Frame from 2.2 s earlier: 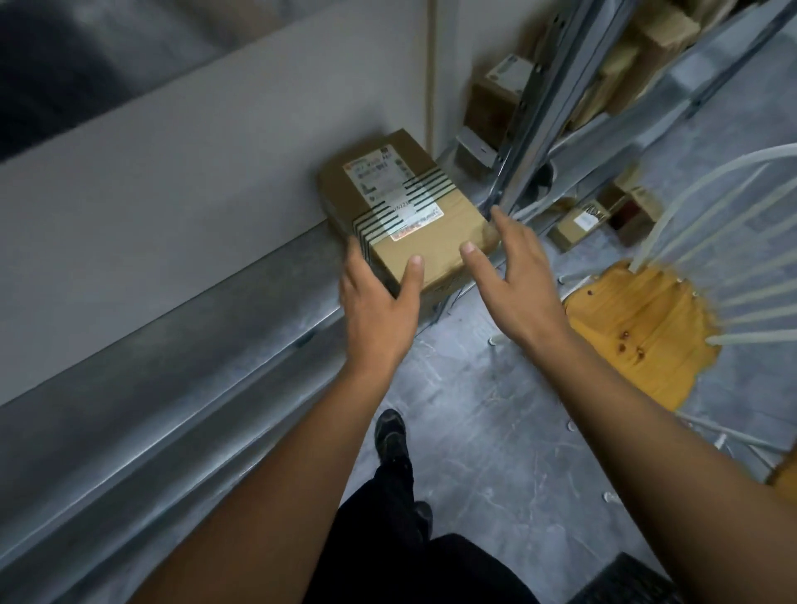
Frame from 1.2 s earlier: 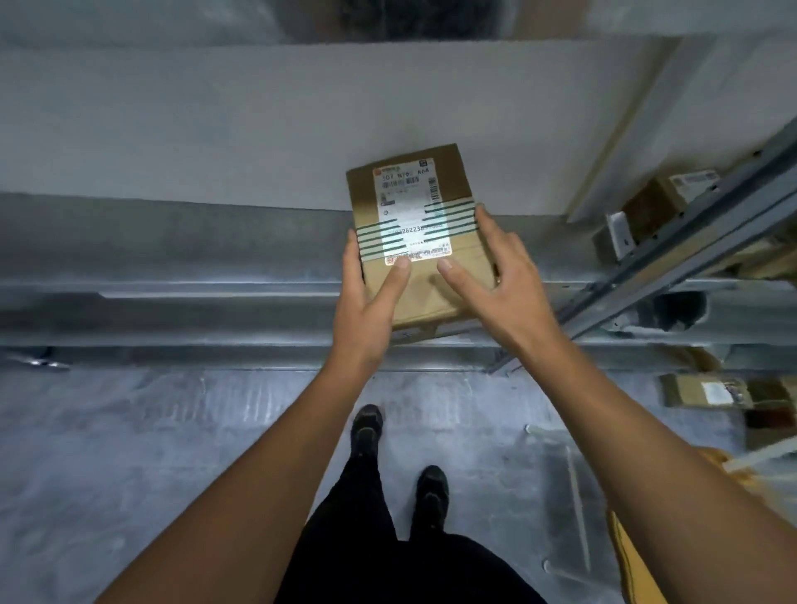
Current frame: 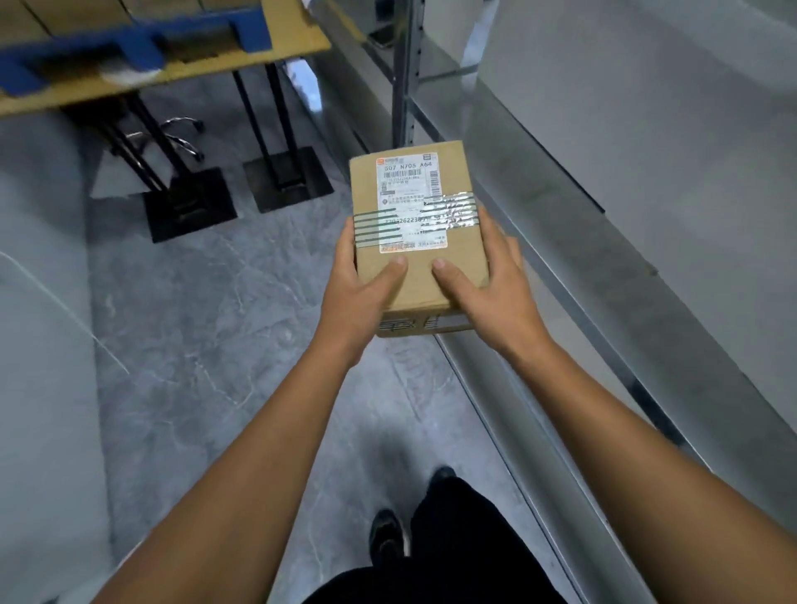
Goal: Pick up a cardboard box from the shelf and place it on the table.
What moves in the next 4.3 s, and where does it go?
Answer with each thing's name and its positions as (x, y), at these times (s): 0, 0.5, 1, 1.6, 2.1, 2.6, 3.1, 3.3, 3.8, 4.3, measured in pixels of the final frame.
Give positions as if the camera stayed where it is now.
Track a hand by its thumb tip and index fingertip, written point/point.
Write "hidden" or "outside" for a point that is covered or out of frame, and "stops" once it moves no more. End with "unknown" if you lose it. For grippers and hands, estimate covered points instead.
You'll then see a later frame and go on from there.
cardboard box with green-striped tape and white label: (417, 234) (336, 113) (281, 44) outside outside outside stops
left hand: (404, 260)/(362, 215) (325, 108)/(284, 86) (266, 29)/(232, 15) outside outside outside outside outside outside outside
right hand: (435, 262)/(477, 201) (350, 106)/(374, 72) (288, 26)/outside outside outside outside outside outside outside outside

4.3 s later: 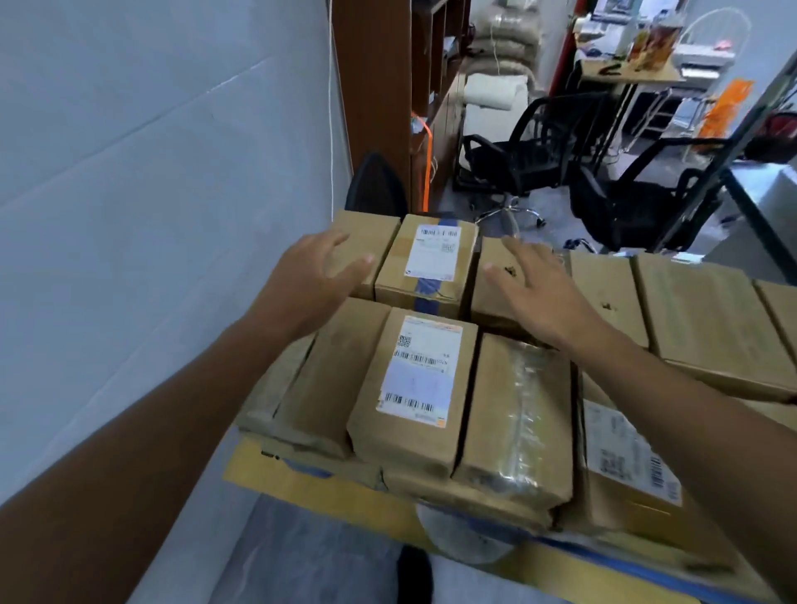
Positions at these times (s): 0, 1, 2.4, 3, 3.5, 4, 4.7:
left hand: (370, 255)/(349, 231) (391, 237)/(372, 228) (703, 297)/(660, 265) outside/(786, 306) outside (787, 519)/(717, 440) (703, 514)/(599, 423)
right hand: (486, 264)/(503, 239) (483, 256)/(508, 239) (730, 274)/(752, 249) outside outside outside outside

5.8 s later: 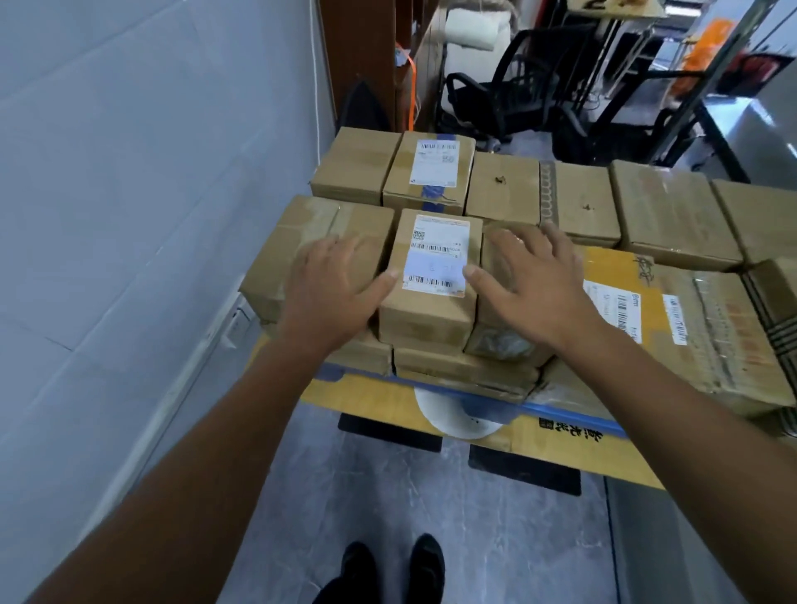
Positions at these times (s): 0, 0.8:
left hand: (393, 267)/(356, 237) (343, 279)/(321, 246)
right hand: (473, 265)/(485, 231) (410, 274)/(427, 236)

